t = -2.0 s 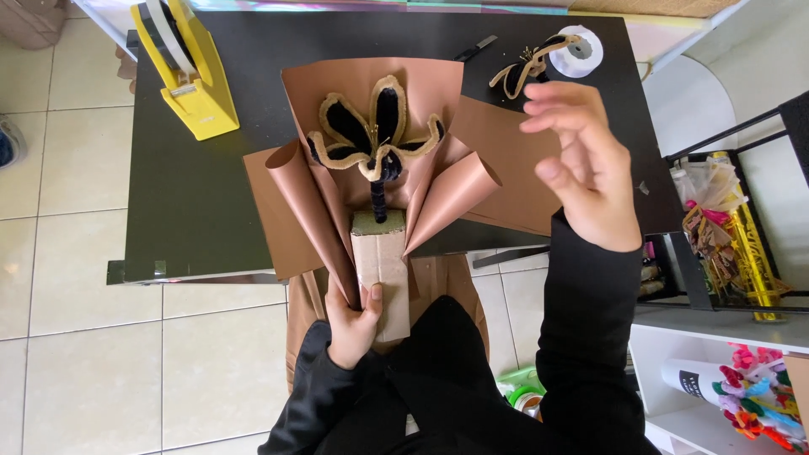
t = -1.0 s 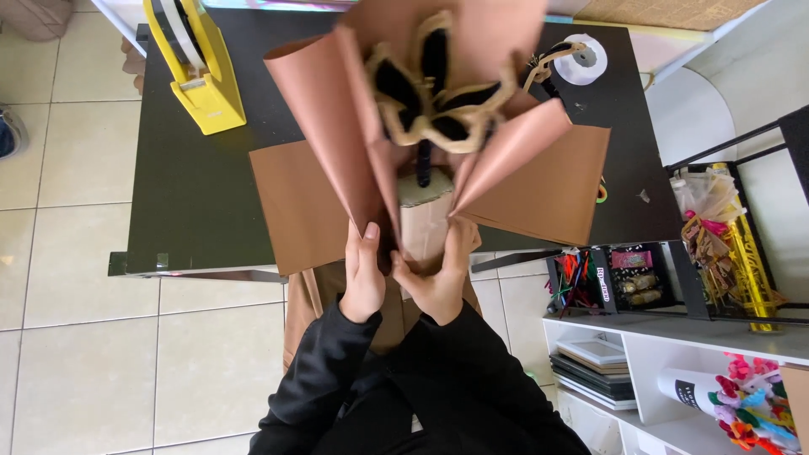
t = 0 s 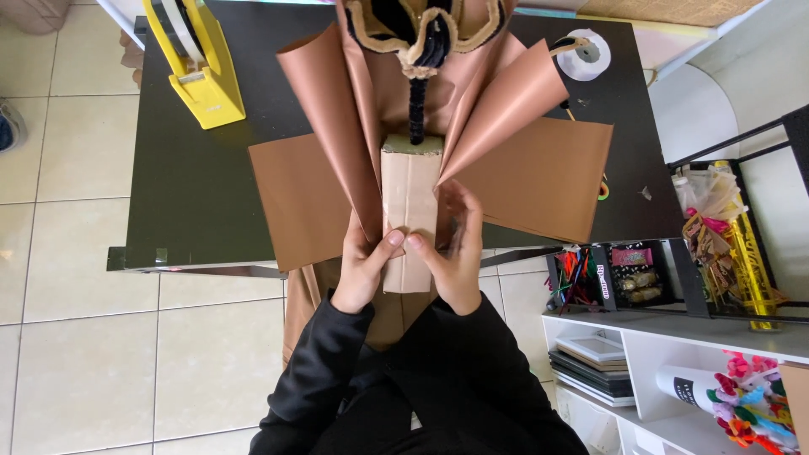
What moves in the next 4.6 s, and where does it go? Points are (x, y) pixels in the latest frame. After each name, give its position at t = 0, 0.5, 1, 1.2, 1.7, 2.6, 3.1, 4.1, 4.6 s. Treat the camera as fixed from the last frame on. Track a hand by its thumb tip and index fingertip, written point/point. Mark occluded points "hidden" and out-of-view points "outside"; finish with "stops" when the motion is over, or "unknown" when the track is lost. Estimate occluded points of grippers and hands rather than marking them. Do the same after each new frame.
black and tan flower bouquet in copper wrap: (415, 129) (376, 120) (306, 121) (321, 135) (353, 144) (368, 151) (360, 153) (380, 176) (386, 176)
folded copper wrapping paper sheet: (334, 126) (350, 140) (368, 156) (383, 164) (415, 166) (422, 166) (419, 168) (424, 204) (426, 207)
left hand: (395, 233)/(379, 193) (403, 236)/(368, 166) (339, 227)/(375, 205) (343, 224)/(375, 198) (362, 228)/(382, 195) (368, 236)/(396, 202) (371, 231)/(389, 196) (389, 265)/(403, 217) (390, 267)/(407, 218)
right hand: (409, 234)/(452, 186) (389, 220)/(429, 194) (402, 285)/(415, 266) (396, 262)/(444, 213) (407, 250)/(441, 204) (373, 257)/(428, 209) (375, 260)/(433, 215) (474, 141)/(473, 103) (558, 54)/(542, 64)

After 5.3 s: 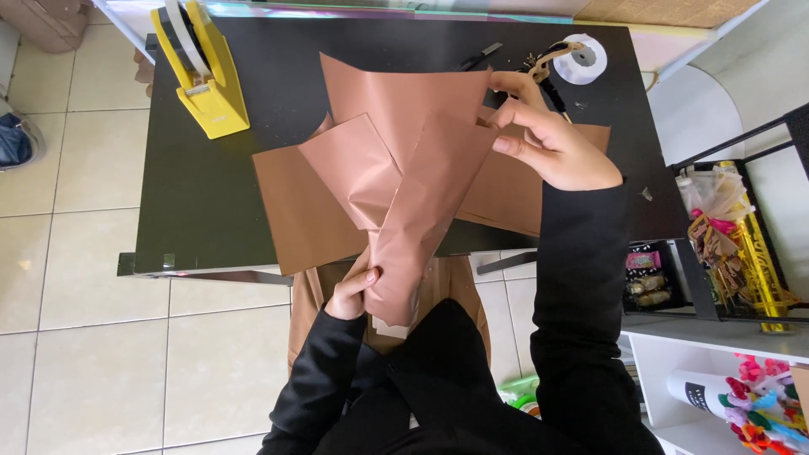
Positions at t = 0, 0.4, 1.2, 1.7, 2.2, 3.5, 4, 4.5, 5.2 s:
black and tan flower bouquet in copper wrap: (377, 179) (379, 181) (371, 167) (373, 129) (399, 124) (421, 116) (410, 115) (423, 119) (430, 117)
folded copper wrapping paper sheet: (423, 205) (426, 206) (414, 192) (385, 145) (344, 78) (328, 97) (315, 103) (328, 106) (339, 122)
left hand: (378, 272)/(405, 232) (376, 275)/(398, 222) (380, 260)/(384, 202) (388, 209)/(374, 160) (412, 205)/(376, 161) (397, 204)/(375, 172) (384, 207)/(371, 187) (375, 206)/(372, 185) (375, 217)/(387, 193)
right hand: (498, 138)/(500, 145) (500, 154)/(496, 157) (545, 133)/(533, 120) (406, 232)/(419, 191) (396, 220)/(431, 182) (407, 209)/(436, 164) (406, 212)/(435, 169) (389, 212)/(448, 163) (395, 206)/(448, 165)

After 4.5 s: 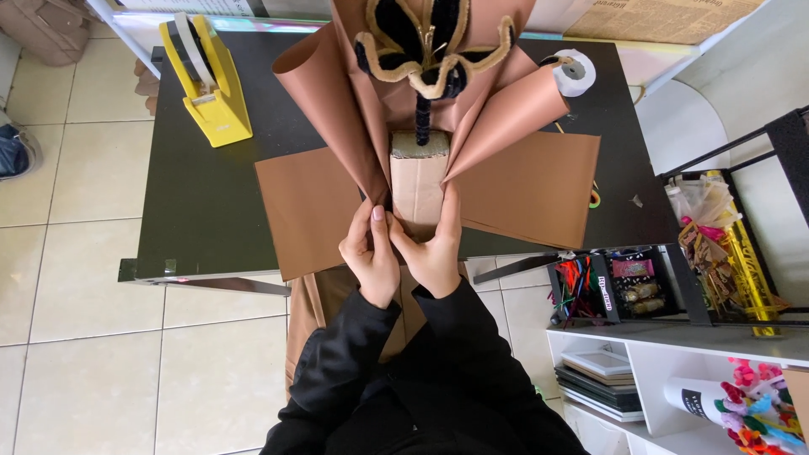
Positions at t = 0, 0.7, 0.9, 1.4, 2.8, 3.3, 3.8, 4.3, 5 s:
black and tan flower bouquet in copper wrap: (422, 126) (429, 124) (431, 128) (441, 154) (408, 126) (404, 142) (404, 130) (398, 127) (401, 136)
folded copper wrapping paper sheet: (331, 114) (341, 129) (340, 133) (325, 183) (307, 138) (315, 126) (311, 130) (302, 117) (295, 142)
left hand: (376, 210)/(373, 190) (376, 221)/(388, 198) (376, 221)/(390, 199) (379, 249)/(359, 204) (392, 204)/(362, 160) (381, 214)/(371, 169) (387, 211)/(363, 172) (376, 208)/(370, 175) (395, 216)/(387, 188)
right hand: (390, 216)/(446, 169) (395, 211)/(447, 170) (396, 210)/(449, 171) (393, 227)/(461, 185) (390, 209)/(439, 168) (444, 200)/(437, 188) (430, 210)/(440, 170) (441, 199)/(441, 176) (398, 227)/(439, 169)

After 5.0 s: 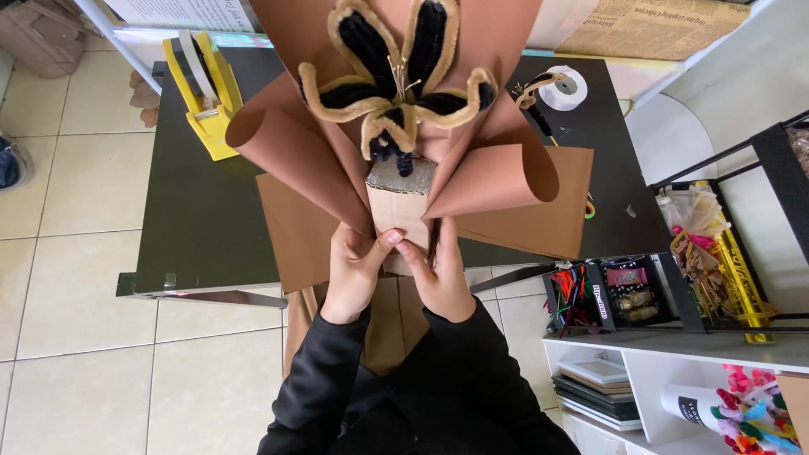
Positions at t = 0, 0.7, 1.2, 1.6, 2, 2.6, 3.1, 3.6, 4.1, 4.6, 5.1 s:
black and tan flower bouquet in copper wrap: (404, 152) (377, 179) (368, 165) (412, 147) (396, 145) (366, 138) (351, 141) (371, 127) (370, 120) (479, 134) (428, 137)
folded copper wrapping paper sheet: (301, 158) (276, 172) (252, 175) (310, 150) (299, 144) (262, 150) (247, 141) (263, 133) (276, 141) (308, 119) (307, 118)
left hand: (398, 230)/(390, 203) (387, 278)/(386, 236) (390, 264)/(375, 214) (397, 231)/(383, 195) (379, 223)/(362, 187) (371, 225)/(359, 196) (355, 221)/(350, 201) (381, 212)/(353, 179) (339, 189)/(346, 168) (384, 209)/(366, 172) (372, 201)/(367, 187)
right hand: (402, 240)/(442, 184) (427, 235)/(439, 194) (446, 249)/(439, 220) (402, 235)/(429, 176) (396, 238)/(432, 193) (399, 250)/(434, 215) (446, 235)/(436, 225) (443, 215)/(440, 209) (367, 249)/(411, 187) (394, 253)/(432, 200) (395, 263)/(423, 210)

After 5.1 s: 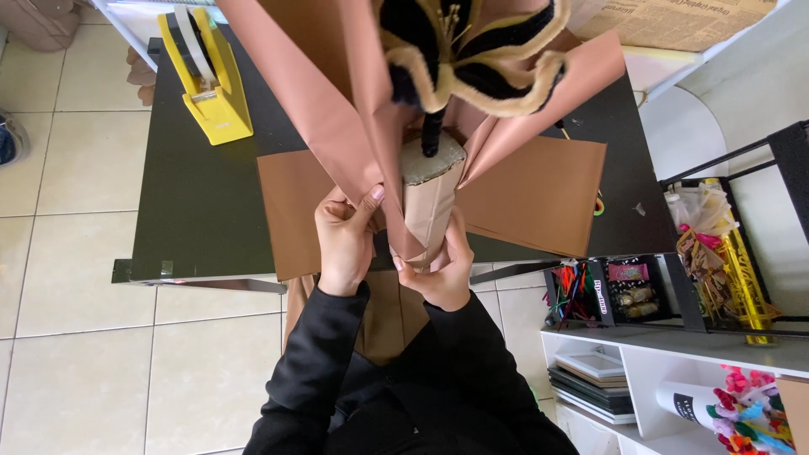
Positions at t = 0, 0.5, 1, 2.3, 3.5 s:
black and tan flower bouquet in copper wrap: (436, 126) (464, 124) (453, 116) (408, 112) (422, 105)
folded copper wrapping paper sheet: (310, 101) (337, 112) (352, 132) (301, 101) (320, 112)
left hand: (375, 190)/(370, 176) (377, 204)/(364, 168) (381, 208)/(388, 189) (379, 228)/(352, 167) (381, 227)/(382, 230)
right hand: (398, 256)/(429, 203) (403, 251)/(447, 192) (412, 254)/(446, 192) (390, 238)/(442, 189) (396, 234)/(440, 185)

